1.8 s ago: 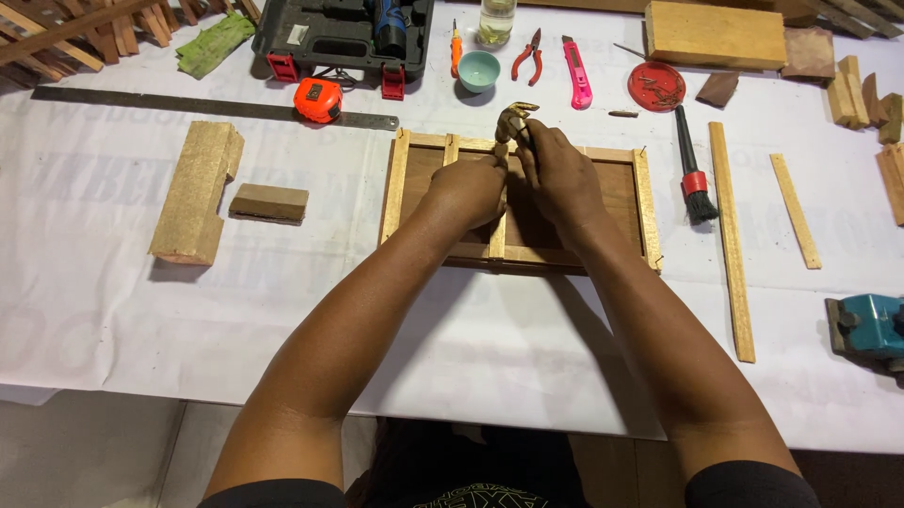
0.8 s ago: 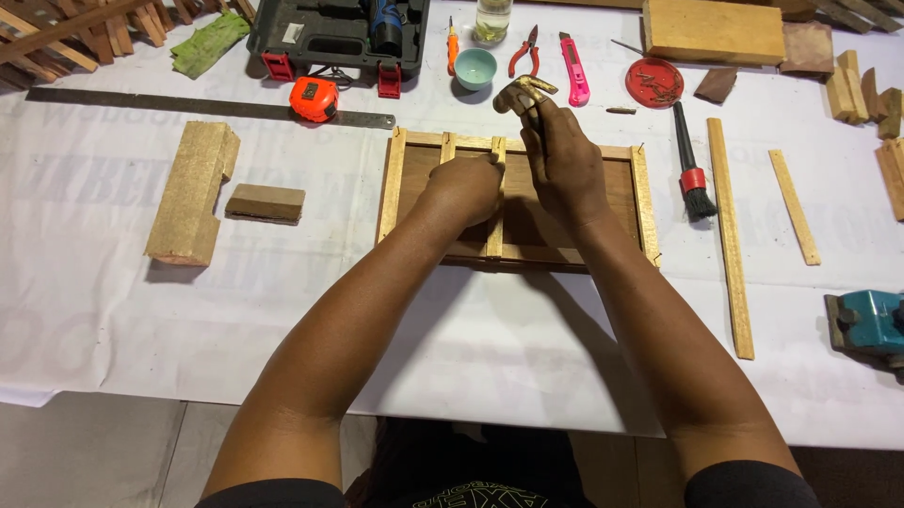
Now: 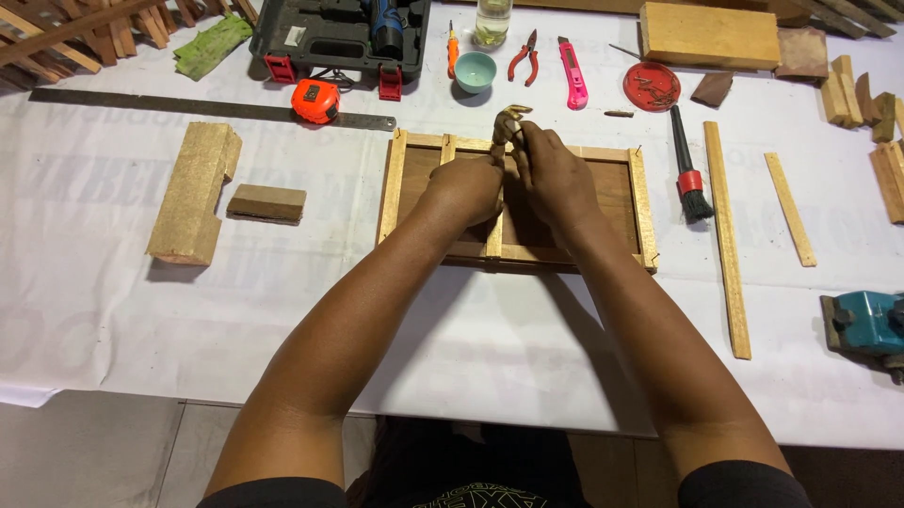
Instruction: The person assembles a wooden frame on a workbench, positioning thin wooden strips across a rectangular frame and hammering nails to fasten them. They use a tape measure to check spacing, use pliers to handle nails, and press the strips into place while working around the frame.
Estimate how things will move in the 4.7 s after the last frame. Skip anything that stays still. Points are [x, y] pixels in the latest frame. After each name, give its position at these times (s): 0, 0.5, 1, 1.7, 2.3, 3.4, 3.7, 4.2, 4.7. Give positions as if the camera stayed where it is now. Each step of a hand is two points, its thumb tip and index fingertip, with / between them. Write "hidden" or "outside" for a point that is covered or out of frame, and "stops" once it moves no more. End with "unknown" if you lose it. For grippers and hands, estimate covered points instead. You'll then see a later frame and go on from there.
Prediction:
claw hammer with black handle: [516, 133] [538, 139] [568, 130] [538, 107] [533, 114] [548, 101] stops
left hand: [492, 200]/[494, 179] [501, 202]/[502, 168] [545, 166]/[552, 95] [521, 131]/[517, 109] [514, 145]/[510, 120] [495, 245]/[487, 240] [496, 246]/[488, 239] [552, 226]/[544, 203] [647, 116]/[644, 101]
right hand: [519, 147]/[528, 119] [540, 156]/[545, 126] [569, 150]/[574, 113] [541, 121]/[534, 100] [538, 126]/[533, 97] [505, 248]/[513, 234] [505, 249]/[514, 234] [561, 224]/[571, 202] [680, 119]/[690, 103]

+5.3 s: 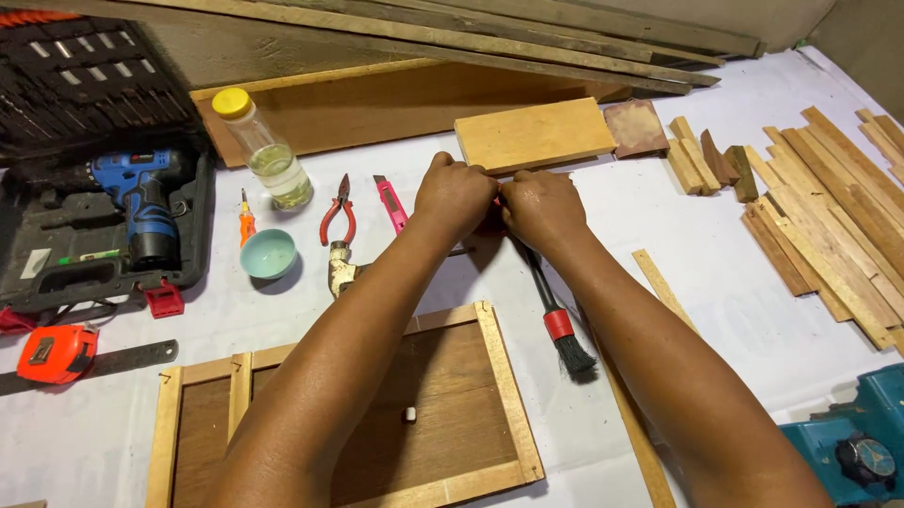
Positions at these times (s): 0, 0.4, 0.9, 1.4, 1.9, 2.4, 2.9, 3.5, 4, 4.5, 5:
small nail: hidden hidden hidden [385, 418] outside outside hidden hidden hidden outside outside
left hand: [482, 199]/[482, 205] [479, 204]/[481, 208] [464, 226]/[463, 227] [384, 383]/[367, 383] [292, 494]/[280, 485] outside/[291, 487] outside/[291, 498] [303, 507]/[294, 494] [307, 507]/[296, 489] outside/[289, 476] [324, 474]/[307, 435]
right hand: [505, 205]/[509, 198] [511, 203]/[513, 198] [497, 237]/[506, 230] [403, 393]/[412, 376] [305, 478]/[309, 466] [309, 489]/[319, 474] [308, 504]/[317, 484] outside [314, 503]/[302, 489] outside/[307, 505] [337, 479]/[321, 453]

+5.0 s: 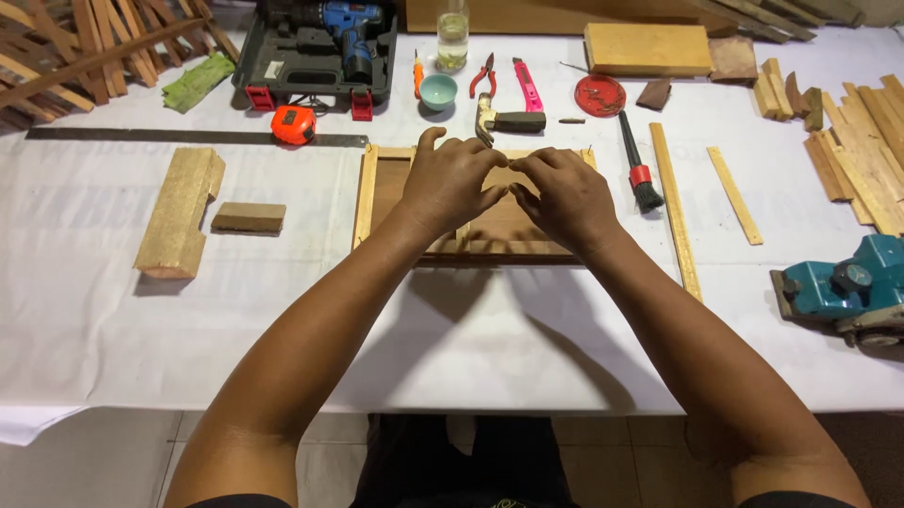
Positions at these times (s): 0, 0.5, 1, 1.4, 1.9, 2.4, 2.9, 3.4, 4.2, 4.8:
claw hammer with black handle: [508, 121] [508, 121] [494, 115] [492, 120] [487, 161] [488, 191] [482, 202] [482, 193] [477, 205] [480, 193]
left hand: [504, 194]/[499, 168] [497, 130]/[493, 109] [490, 124]/[483, 114] [487, 125]/[484, 112] [489, 169]/[485, 154] [470, 230]/[463, 191] [465, 228]/[463, 210] stops
right hand: [515, 193]/[515, 168] [510, 130]/[509, 108] [499, 131]/[501, 116] [499, 127]/[505, 114] [494, 176]/[504, 155] [492, 200]/[495, 186] [483, 210]/[485, 200] [486, 210]/[496, 203] [482, 215]/[493, 210] [483, 213]/[489, 201]

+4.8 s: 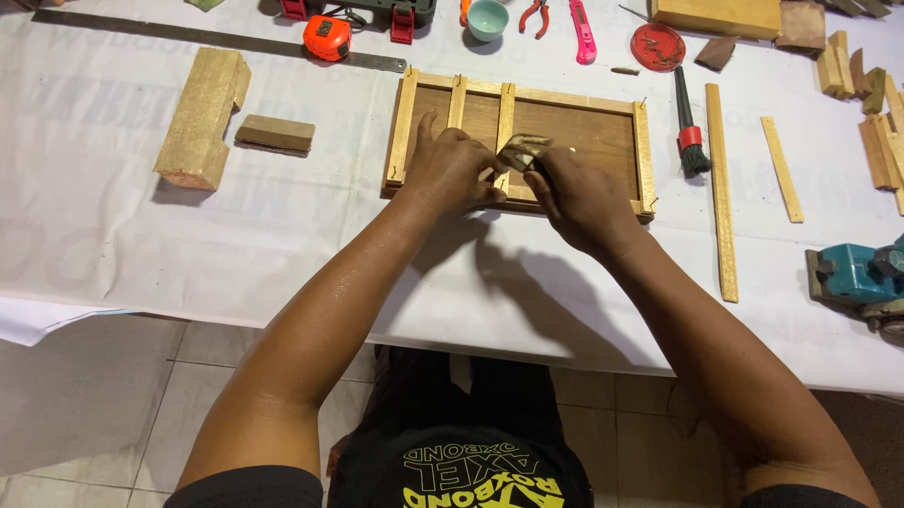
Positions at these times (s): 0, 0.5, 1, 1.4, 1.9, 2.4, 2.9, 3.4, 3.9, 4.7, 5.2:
claw hammer with black handle: [530, 157] [535, 147] [523, 161] [521, 170] [524, 168] [547, 156] [558, 76] [543, 70] [557, 68] stops
left hand: [500, 199]/[500, 174] [501, 202]/[499, 174] [500, 202]/[499, 176] [498, 203]/[497, 177] [499, 199]/[496, 176] [519, 208]/[523, 109] [539, 120]/[543, 26] [527, 96]/[529, 47] [564, 82]/[562, 46] [608, 75]/[602, 83] [612, 71]/[609, 79]
right hand: [529, 179]/[535, 167] [536, 168]/[543, 156] [528, 176]/[535, 167] [524, 185]/[532, 178] [524, 181]/[529, 177] [550, 173]/[550, 146] [556, 95]/[555, 67] [541, 85]/[538, 69] [592, 77]/[594, 55] [635, 78]/[637, 77] [633, 77]/[645, 72]

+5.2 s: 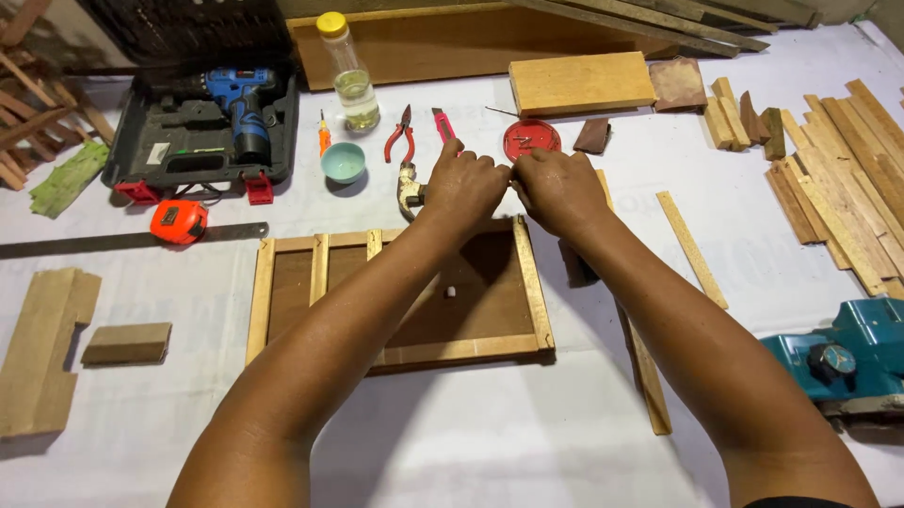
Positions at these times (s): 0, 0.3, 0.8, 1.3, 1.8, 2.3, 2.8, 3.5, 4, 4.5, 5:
claw hammer with black handle: [420, 193] [420, 193] [420, 193] [420, 193] [411, 202] [420, 199] [413, 188] [429, 223] [376, 262] [363, 255] [340, 251]
small metal nail punch: [511, 176] [446, 213] [371, 264] [389, 217] hidden hidden hidden hidden [333, 248] [338, 247] [328, 239]
left hand: [490, 181]/[491, 187] [426, 219]/[428, 223] [358, 269]/[359, 269] [375, 230]/[378, 225] [382, 248]/[380, 244] [402, 200]/[394, 195] [403, 211]/[398, 196] [387, 245]/[391, 246] [326, 261]/[329, 248] [332, 252]/[335, 240] [331, 252]/[332, 234]
right hand: [511, 184]/[523, 176] [451, 226]/[462, 215] [384, 273]/[382, 262] [400, 216]/[403, 208] [416, 209]/[417, 194] [425, 203]/[427, 183] [417, 200]/[427, 187] [431, 241]/[449, 226] [374, 273]/[390, 256] [365, 272]/[380, 258] [347, 270]/[338, 238]

